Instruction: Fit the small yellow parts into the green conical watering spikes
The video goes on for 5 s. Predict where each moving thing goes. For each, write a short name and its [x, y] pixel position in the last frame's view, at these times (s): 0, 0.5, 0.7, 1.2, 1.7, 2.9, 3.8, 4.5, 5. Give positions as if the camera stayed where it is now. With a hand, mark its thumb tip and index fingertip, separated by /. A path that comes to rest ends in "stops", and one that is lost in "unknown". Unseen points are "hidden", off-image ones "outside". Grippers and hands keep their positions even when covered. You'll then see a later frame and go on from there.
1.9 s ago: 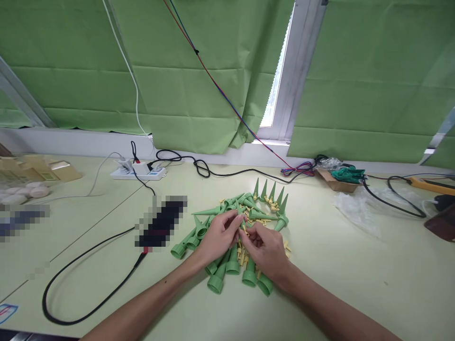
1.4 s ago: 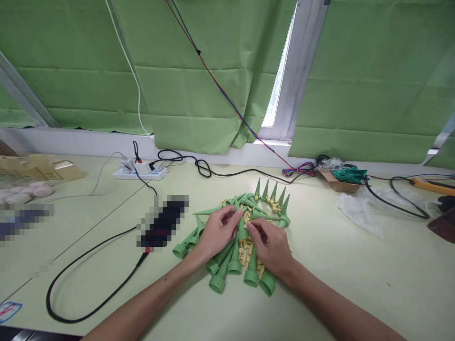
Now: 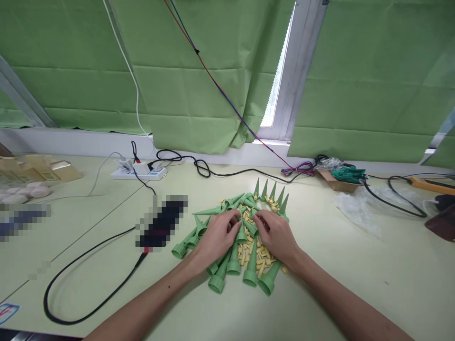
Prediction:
left hand: [242, 220]/[244, 223] [249, 235]/[247, 233] [246, 229]/[247, 230] [242, 225]/[246, 227] [243, 222]/[245, 225] [245, 223]/[248, 227] [246, 223]/[248, 227] [249, 225]/[253, 231] [247, 219]/[247, 226]
right hand: [257, 218]/[254, 222] [257, 217]/[254, 219] [258, 217]/[255, 219] [257, 221]/[257, 226] [261, 236]/[268, 242] [264, 241]/[267, 244] [262, 239]/[265, 240] [254, 236]/[257, 238] [251, 230]/[252, 227]

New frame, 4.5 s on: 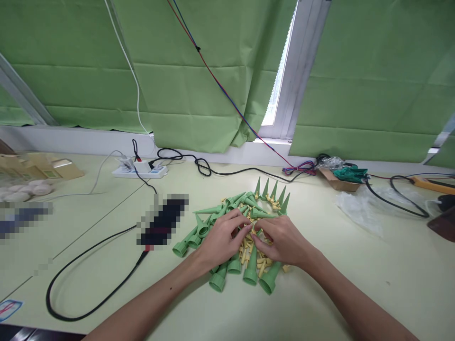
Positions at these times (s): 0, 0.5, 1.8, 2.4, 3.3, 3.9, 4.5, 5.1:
small yellow plastic valve: [253, 232] [251, 225] [258, 215] [259, 215] [258, 216] [256, 217] stops
left hand: [250, 224]/[254, 230] [247, 218]/[248, 225] [245, 218]/[245, 221] [246, 231]/[245, 223] [244, 219]/[245, 211] [245, 220]/[246, 213] [246, 220]/[247, 213] [248, 223]/[248, 208]
right hand: [255, 234]/[258, 237] [252, 229]/[253, 226] [260, 219]/[256, 216] [261, 218]/[257, 215] [260, 220]/[254, 217] [259, 221]/[253, 220] stops

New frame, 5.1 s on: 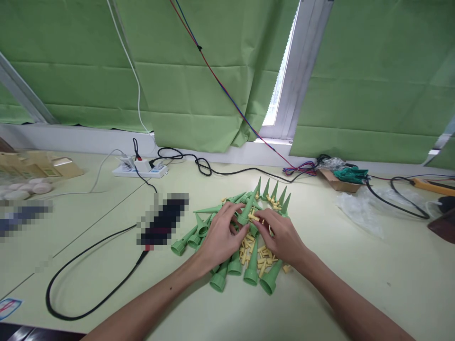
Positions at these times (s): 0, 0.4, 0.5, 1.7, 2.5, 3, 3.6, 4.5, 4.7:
green conical watering spike: [247, 209] [244, 210] [243, 211] [243, 212] [243, 212] [242, 212] [244, 213] [247, 222] [247, 222]
left hand: [249, 223]/[249, 208] [250, 221]/[246, 212] [250, 221]/[246, 214] [252, 221]/[250, 222] [254, 222]/[252, 220] [254, 222]/[253, 219] [254, 225]/[251, 224] stops
right hand: [258, 223]/[253, 220] [258, 223]/[252, 221] [258, 223]/[252, 221] [257, 221]/[254, 222] [257, 220]/[255, 222] [257, 221]/[255, 222] [258, 219]/[259, 227] [260, 217]/[268, 236] [261, 218]/[267, 236]

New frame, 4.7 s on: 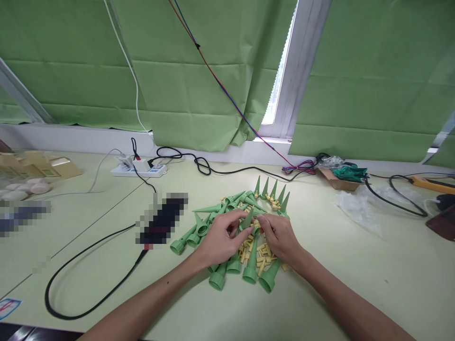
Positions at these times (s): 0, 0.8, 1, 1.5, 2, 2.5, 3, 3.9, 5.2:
green conical watering spike: [246, 221] [241, 212] stops
left hand: [252, 229]/[251, 225] [251, 222]/[249, 219] stops
right hand: [260, 216]/[266, 235] [257, 220]/[254, 220] [256, 221]/[257, 225] [255, 222]/[258, 230] [256, 220]/[265, 236] [256, 219]/[255, 224] [256, 222]/[252, 223] [255, 222]/[252, 216] [255, 222]/[253, 222]

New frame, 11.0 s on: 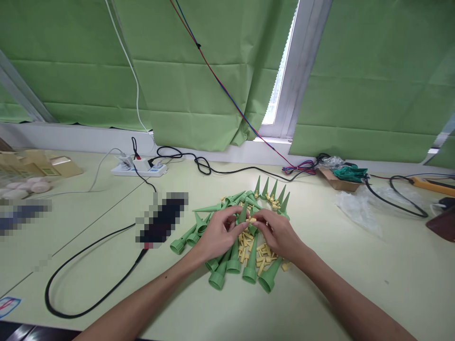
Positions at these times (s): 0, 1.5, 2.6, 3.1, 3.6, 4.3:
left hand: [249, 222]/[248, 223] [248, 223]/[251, 222] [245, 224]/[253, 222] [247, 220]/[251, 217] [248, 221]/[253, 213] [246, 220]/[250, 207]
right hand: [256, 222]/[254, 224] [256, 224]/[253, 228] [256, 224]/[257, 232] [254, 222]/[255, 229] [251, 224]/[254, 229] [249, 230]/[256, 236]

